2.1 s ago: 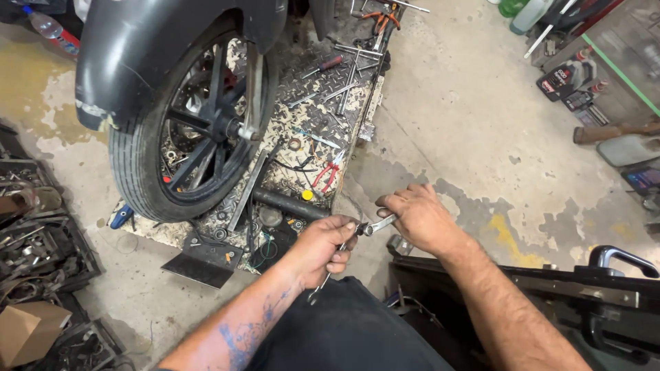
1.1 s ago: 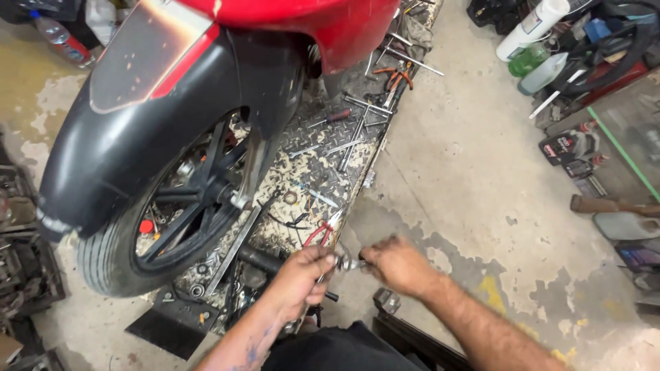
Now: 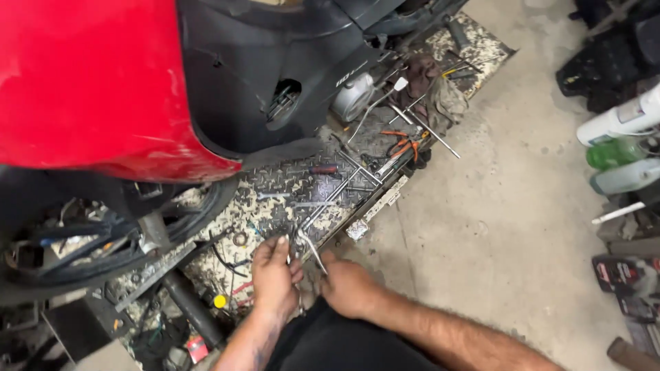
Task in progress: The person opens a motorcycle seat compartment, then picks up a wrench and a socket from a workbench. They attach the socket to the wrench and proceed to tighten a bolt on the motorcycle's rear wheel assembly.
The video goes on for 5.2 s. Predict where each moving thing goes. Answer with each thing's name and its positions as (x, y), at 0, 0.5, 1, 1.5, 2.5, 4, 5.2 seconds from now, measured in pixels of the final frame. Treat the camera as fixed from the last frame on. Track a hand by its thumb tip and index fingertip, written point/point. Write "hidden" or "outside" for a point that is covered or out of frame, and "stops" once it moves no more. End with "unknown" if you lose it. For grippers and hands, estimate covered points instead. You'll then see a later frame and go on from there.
slim silver combination wrench: (295, 283) (312, 278) (298, 263) (354, 260) (347, 298) hidden hidden
silver offset ring wrench: (318, 260) (342, 237) (353, 234) (363, 232) hidden (350, 225) (339, 232)
small black threaded bolt part: hidden hidden hidden (337, 223) hidden (333, 246) (329, 236)
left hand: (286, 240)/(285, 242) (317, 241)/(317, 239) (306, 238)/(310, 237) (325, 228)/(326, 223) (340, 252)/(343, 247) (330, 248)/(329, 241) (304, 241)/(303, 236)
right hand: (323, 280)/(325, 267) (361, 236)/(360, 244) (343, 226)/(341, 224) (366, 249)/(367, 246) (365, 217)/(357, 217) (357, 214)/(361, 215) (360, 235)/(353, 232)

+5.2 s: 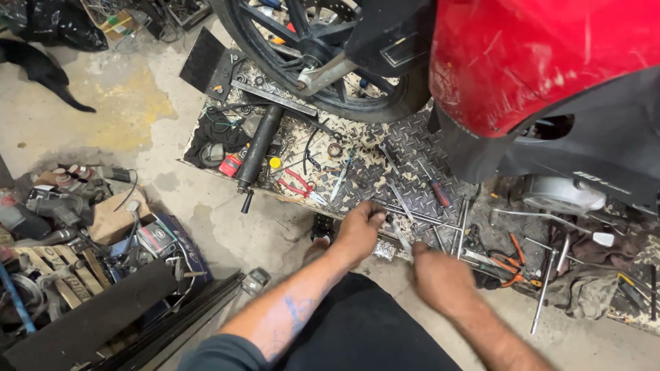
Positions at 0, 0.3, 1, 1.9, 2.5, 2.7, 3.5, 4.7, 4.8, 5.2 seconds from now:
slim silver combination wrench: hidden (367, 266) (361, 264) (358, 268) (355, 270) (357, 277) (360, 269) hidden hidden (370, 267)
silver offset ring wrench: (406, 245) (416, 246) (399, 247) (400, 269) (399, 267) (422, 264) (434, 250) (409, 240) (408, 239) (424, 241)
small black threaded bolt part: (400, 238) (401, 236) (389, 235) (383, 233) (394, 240) (404, 257) (407, 242) hidden hidden (411, 235)
left hand: (384, 216)/(386, 213) (393, 229)/(399, 224) (381, 225)/(388, 220) (377, 230)/(380, 228) (384, 236)/(388, 232) (389, 252)/(394, 248) (392, 237)/(402, 233) (381, 232)/(385, 236) (380, 213)/(382, 215) (396, 233)/(399, 229)
right hand: (417, 270)/(413, 260) (402, 255)/(402, 239) (391, 258)/(384, 249) (394, 265)/(398, 261) (395, 281)/(386, 270) (422, 267)/(414, 270) (431, 253)/(428, 240) (447, 262)/(440, 252) (429, 261)/(425, 249) (414, 245)/(417, 230)

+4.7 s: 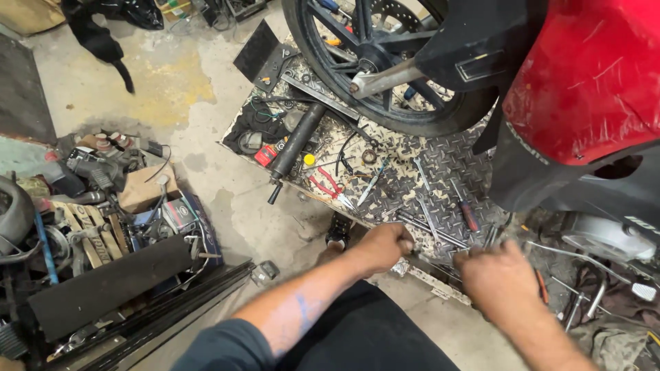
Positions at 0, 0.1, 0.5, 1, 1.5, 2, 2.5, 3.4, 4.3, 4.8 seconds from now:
slim silver combination wrench: hidden hidden (394, 277) (399, 280) (403, 286) (409, 295) (398, 285) (386, 274) (391, 217) (383, 226)
silver offset ring wrench: (436, 257) (434, 256) (451, 261) (454, 261) (457, 271) (469, 271) (481, 271) (472, 265) (480, 294) (501, 356)
small black threaded bolt part: hidden hidden (439, 253) (441, 255) (445, 261) (450, 263) (453, 261) (443, 254) (458, 282) (478, 338)
left hand: (411, 244)/(414, 250) (412, 225)/(413, 228) (426, 248)/(430, 244) (427, 246)/(432, 242) (435, 252)/(439, 250) (439, 252)/(439, 253) (439, 252)/(443, 252) (416, 234)/(416, 237) (409, 234)/(400, 216) (386, 228)/(380, 227)
right hand: (473, 286)/(466, 275) (453, 282)/(451, 269) (439, 263)/(444, 249) (441, 254)/(442, 252) (444, 264)/(441, 256) (443, 270)/(445, 267) (466, 265)/(465, 263) (443, 260)/(454, 256) (457, 286)/(463, 280) (481, 348)/(487, 342)

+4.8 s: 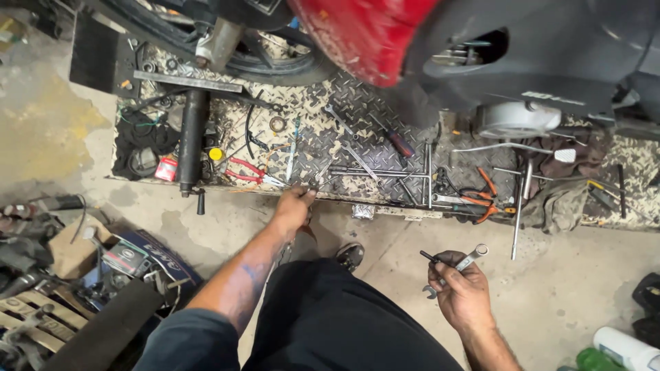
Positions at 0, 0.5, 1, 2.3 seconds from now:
slim silver combination wrench: (312, 191) (357, 279) (359, 243) (523, 228)
silver offset ring wrench: (458, 268) (470, 289) (496, 310) outside
small black threaded bolt part: (433, 260) (436, 279) (466, 298) outside
left hand: (314, 192)/(312, 192) (381, 257)/(379, 247) (370, 235)/(367, 230) (531, 234)/(522, 225)
right hand: (439, 267)/(442, 260) (443, 288)/(447, 275) (469, 304)/(474, 296) outside

